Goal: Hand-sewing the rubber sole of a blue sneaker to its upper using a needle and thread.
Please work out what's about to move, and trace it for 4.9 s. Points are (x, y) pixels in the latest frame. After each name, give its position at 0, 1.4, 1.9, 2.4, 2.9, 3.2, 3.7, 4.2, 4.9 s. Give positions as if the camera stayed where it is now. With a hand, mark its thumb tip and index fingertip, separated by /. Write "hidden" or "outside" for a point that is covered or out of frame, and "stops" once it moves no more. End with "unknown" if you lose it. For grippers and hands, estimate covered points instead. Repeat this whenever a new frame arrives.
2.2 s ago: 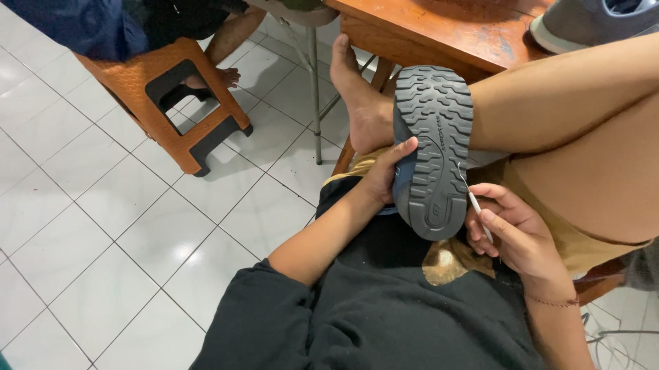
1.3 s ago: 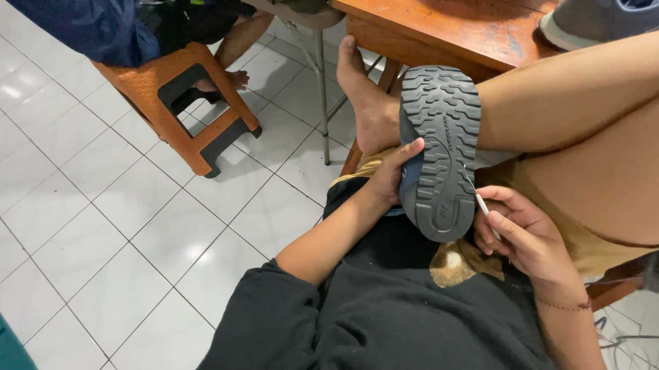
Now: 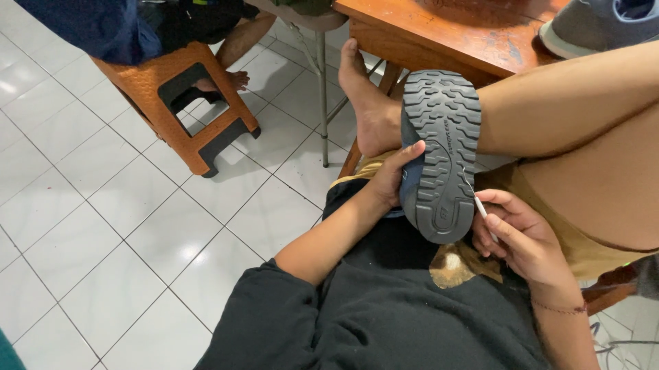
white-handled needle tool: (481, 209) (480, 208) (479, 208) (479, 207) (479, 207) (480, 207) (480, 207) (484, 206) (519, 202)
left hand: (422, 143)/(438, 145) (422, 142)/(439, 145) (422, 143)/(440, 146) (423, 142)/(439, 145) (423, 143)/(440, 146) (424, 143)/(440, 145) (424, 142)/(440, 145) (424, 141)/(440, 144) (418, 130)/(440, 142)
right hand: (491, 219)/(475, 198) (496, 214)/(472, 198) (496, 215)/(474, 197) (495, 215)/(474, 198) (494, 215)/(474, 198) (494, 215)/(473, 198) (494, 214)/(472, 197) (495, 213)/(473, 195) (528, 208)/(503, 192)

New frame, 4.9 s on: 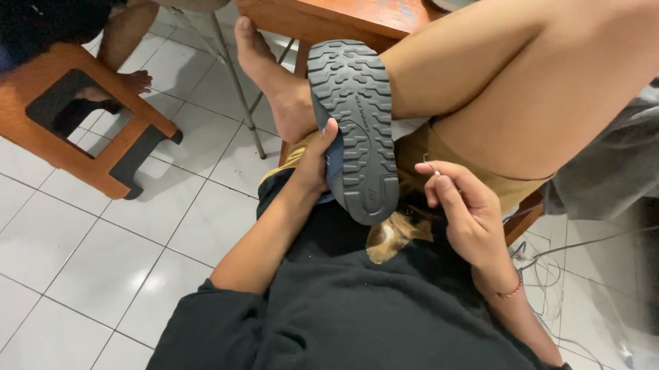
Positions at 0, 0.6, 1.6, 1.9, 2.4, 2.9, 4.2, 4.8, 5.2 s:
blue sneaker with gray rubber sole: (355, 132) (415, 156) (395, 162) (396, 157) (399, 153) stops
white-handled needle tool: (435, 172) (499, 219) (426, 247) (450, 228) (440, 228) stops
left hand: (331, 114)/(356, 122) (397, 158)/(414, 139) (383, 183)/(405, 161) (394, 175)/(402, 159) stops
right hand: (443, 177)/(419, 165) (502, 218)/(504, 204) (427, 234)/(424, 223) (448, 237)/(432, 203) (451, 221)/(447, 221) stops

